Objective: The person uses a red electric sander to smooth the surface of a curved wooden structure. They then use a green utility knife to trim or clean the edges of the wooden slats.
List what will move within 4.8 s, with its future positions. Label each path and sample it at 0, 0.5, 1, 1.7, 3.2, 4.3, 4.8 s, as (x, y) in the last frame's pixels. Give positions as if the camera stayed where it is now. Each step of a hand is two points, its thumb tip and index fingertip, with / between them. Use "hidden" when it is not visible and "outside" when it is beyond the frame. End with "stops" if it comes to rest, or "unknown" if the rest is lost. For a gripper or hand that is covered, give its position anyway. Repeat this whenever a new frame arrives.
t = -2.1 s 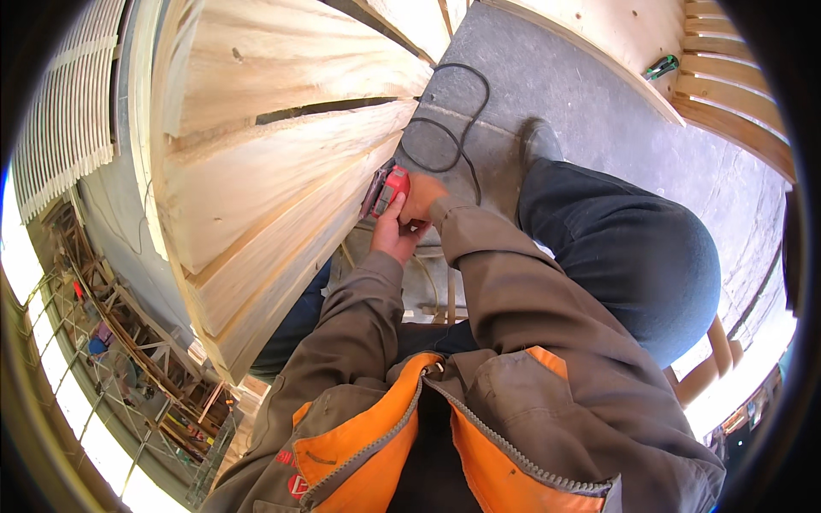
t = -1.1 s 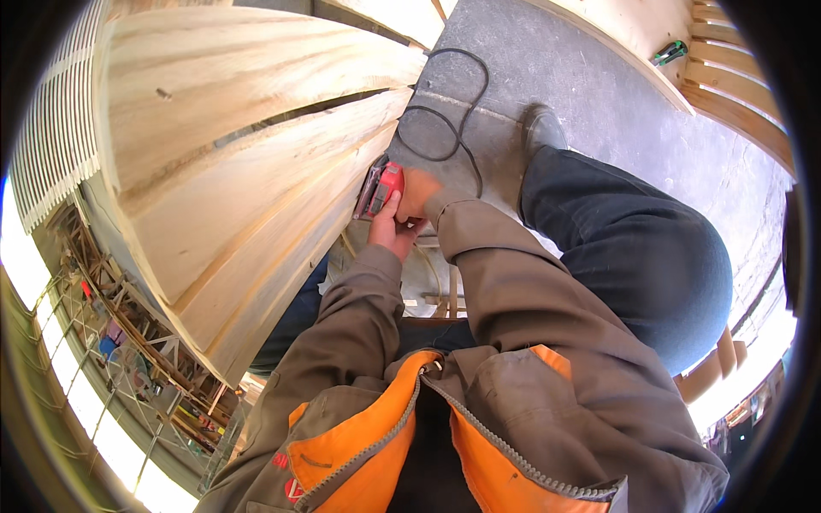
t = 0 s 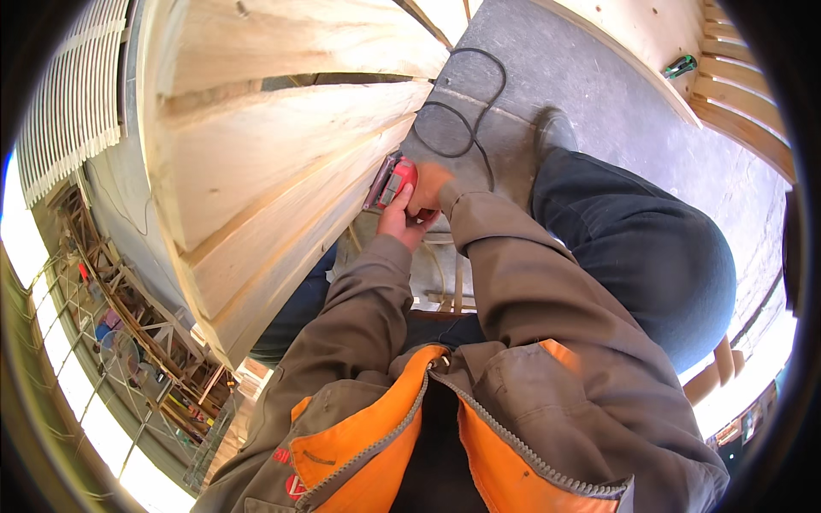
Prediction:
red electric sander: (395, 182) (396, 181) (389, 186) (393, 184) (437, 181) (460, 192) (445, 184)
left hand: (407, 185)/(415, 183) (409, 183)/(415, 180) (405, 191)/(410, 187) (405, 188)/(412, 182) (455, 213)/(451, 192) (476, 239)/(476, 214) (487, 216)/(481, 213)
right hand: (415, 211)/(418, 196) (415, 207)/(417, 188) (408, 216)/(415, 188) (405, 210)/(419, 181) (442, 202)/(434, 188) (481, 214)/(457, 188) (448, 219)/(446, 179)

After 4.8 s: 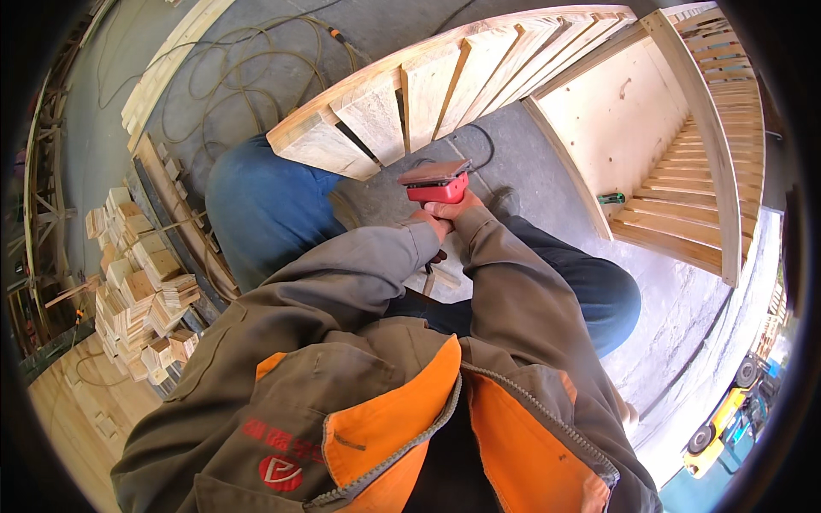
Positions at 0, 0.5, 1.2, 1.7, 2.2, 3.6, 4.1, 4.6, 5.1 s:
red electric sander: (436, 187) (409, 189) (382, 186) (379, 182) (380, 184) (383, 178) (381, 185) (375, 172) (378, 177)
left hand: (457, 220)/(446, 224) (430, 218)/(427, 215) (396, 210)/(395, 208) (388, 205)/(387, 205) (391, 201)/(393, 202) (394, 195)/(400, 198) (394, 203)/(396, 202) (389, 193)/(393, 193) (398, 193)/(402, 194)
right hand: (429, 209)/(434, 188) (408, 205)/(405, 196) (383, 195)/(390, 199) (381, 190)/(388, 197) (379, 193)/(386, 201) (385, 189)/(394, 196) (382, 194)/(391, 202) (382, 187)/(391, 191) (380, 188)/(387, 193)

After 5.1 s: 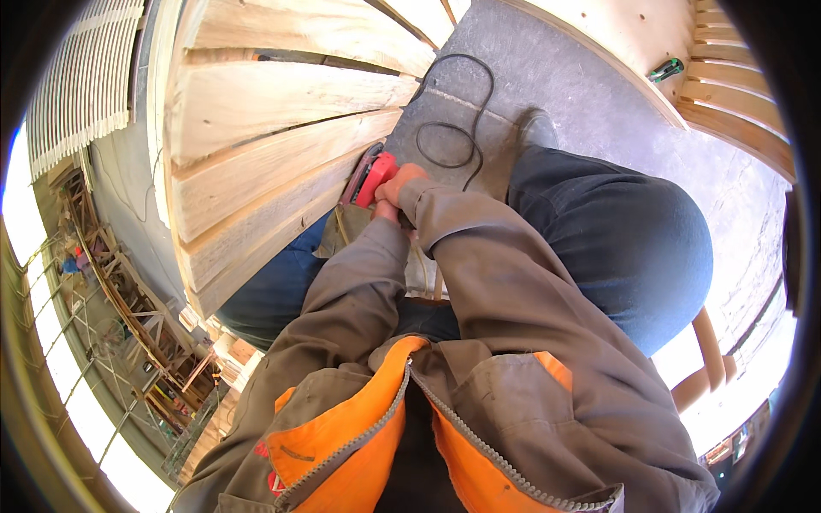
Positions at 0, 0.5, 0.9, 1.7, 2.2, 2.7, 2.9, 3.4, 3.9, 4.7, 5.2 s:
red electric sander: (373, 178) (393, 170) (384, 175) (355, 180) (377, 175) (380, 177) (372, 172) (343, 171) (351, 174) (383, 175) (356, 175)
left hand: (405, 182)/(410, 180) (416, 179)/(419, 177) (409, 185)/(412, 181) (394, 192)/(397, 186) (403, 188)/(406, 183) (407, 185)/(410, 179) (399, 179)/(403, 172) (382, 183)/(385, 173) (384, 178)/(387, 167) (408, 185)/(411, 175) (380, 187)/(392, 184)
right hand: (378, 193)/(394, 187) (395, 183)/(412, 180) (386, 192)/(403, 188) (361, 207)/(383, 197) (378, 193)/(399, 192) (382, 190)/(401, 188) (372, 188)/(396, 184) (344, 198)/(376, 187) (356, 194)/(380, 197) (385, 184)/(406, 186) (362, 182)/(394, 176)

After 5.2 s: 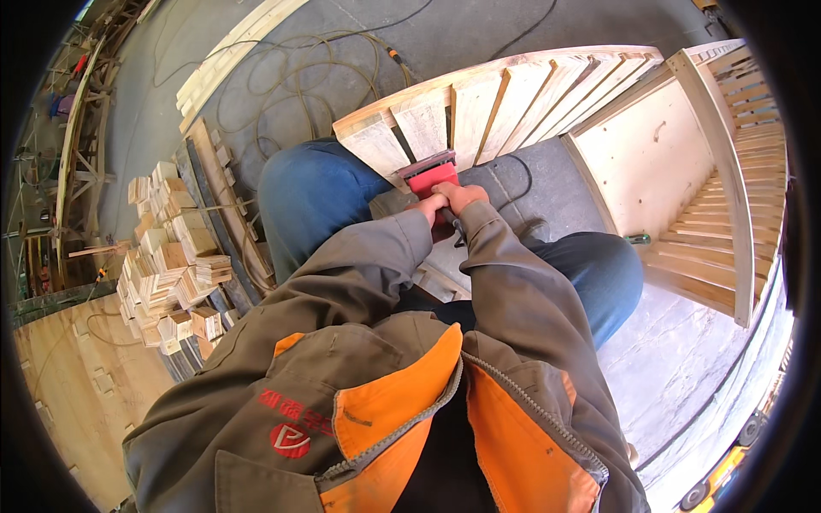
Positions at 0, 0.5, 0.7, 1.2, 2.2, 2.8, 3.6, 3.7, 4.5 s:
red electric sander: (431, 180) (428, 168) (422, 167) (428, 177) (431, 188) (421, 155) (426, 168) (426, 168) (425, 178)
left hand: (444, 198)/(448, 203) (441, 186)/(444, 194) (431, 177)/(445, 179) (430, 180)/(445, 185) (433, 186)/(448, 196) (424, 157)/(440, 164) (427, 167)/(443, 176) (427, 168)/(443, 177) (428, 180)/(444, 190)
right hand: (437, 186)/(449, 200) (443, 174)/(450, 190) (443, 173)/(448, 193) (439, 181)/(447, 203) (442, 190)/(454, 210) (442, 160)/(454, 182) (441, 169)/(454, 195) (441, 170)/(454, 195) (440, 179)/(452, 201)

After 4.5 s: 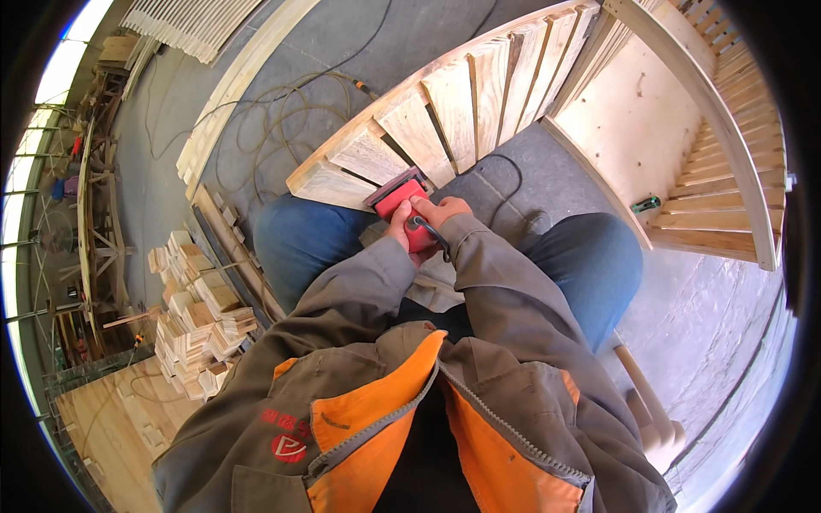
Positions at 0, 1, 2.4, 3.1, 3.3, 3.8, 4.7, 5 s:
red electric sander: (402, 201) (370, 182) (429, 234) (471, 257) (467, 262) (468, 265) (442, 226) (440, 213)
left hand: (404, 203)/(425, 207) (358, 184)/(393, 183) (431, 217)/(434, 226) (446, 229)/(447, 226) (446, 228)/(448, 227) (455, 234)/(456, 233) (443, 222)/(442, 223) (445, 218)/(446, 226)
right hand: (414, 199)/(435, 216) (383, 184)/(414, 201) (442, 215)/(451, 232) (462, 236)/(463, 231) (464, 236)/(464, 232) (464, 240)/(466, 236) (455, 214)/(459, 231) (461, 211)/(455, 232)

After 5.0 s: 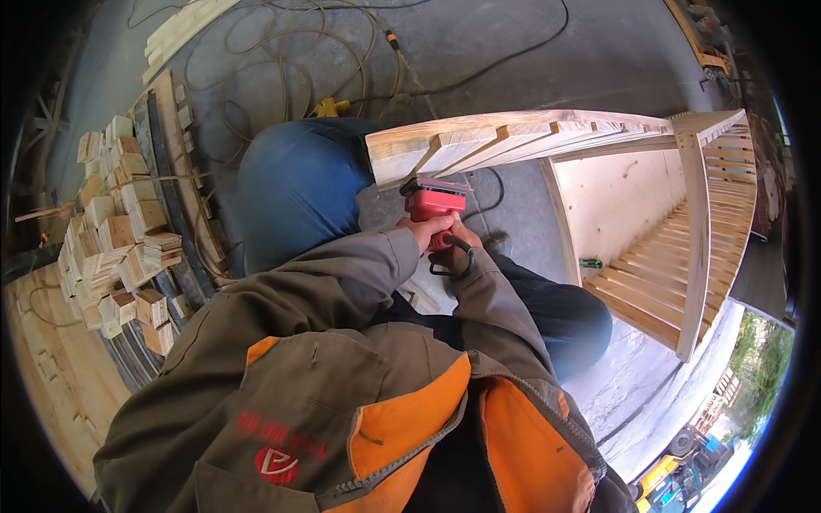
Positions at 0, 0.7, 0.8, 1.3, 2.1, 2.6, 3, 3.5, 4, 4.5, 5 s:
red electric sander: (434, 205) (408, 200) (406, 196) (415, 189) (397, 199) (426, 194) (420, 213) (409, 197) (404, 199) (408, 195) (399, 200)
left hand: (450, 217)/(438, 220) (415, 227)/(416, 210) (410, 223)/(414, 207) (417, 209)/(423, 200) (405, 209)/(407, 207) (421, 215)/(420, 207) (375, 215)/(373, 200) (402, 80)/(409, 110) (384, 65)/(404, 105) (383, 52)/(405, 106) (375, 53)/(401, 103)
right hand: (452, 210)/(433, 226) (425, 211)/(410, 224) (422, 206)/(411, 223) (429, 195)/(418, 217) (410, 200)/(403, 218) (436, 203)/(411, 201) (416, 230)/(404, 211) (400, 221)/(391, 203) (396, 223)/(390, 204) (397, 228)/(393, 205) (390, 231)/(384, 209)

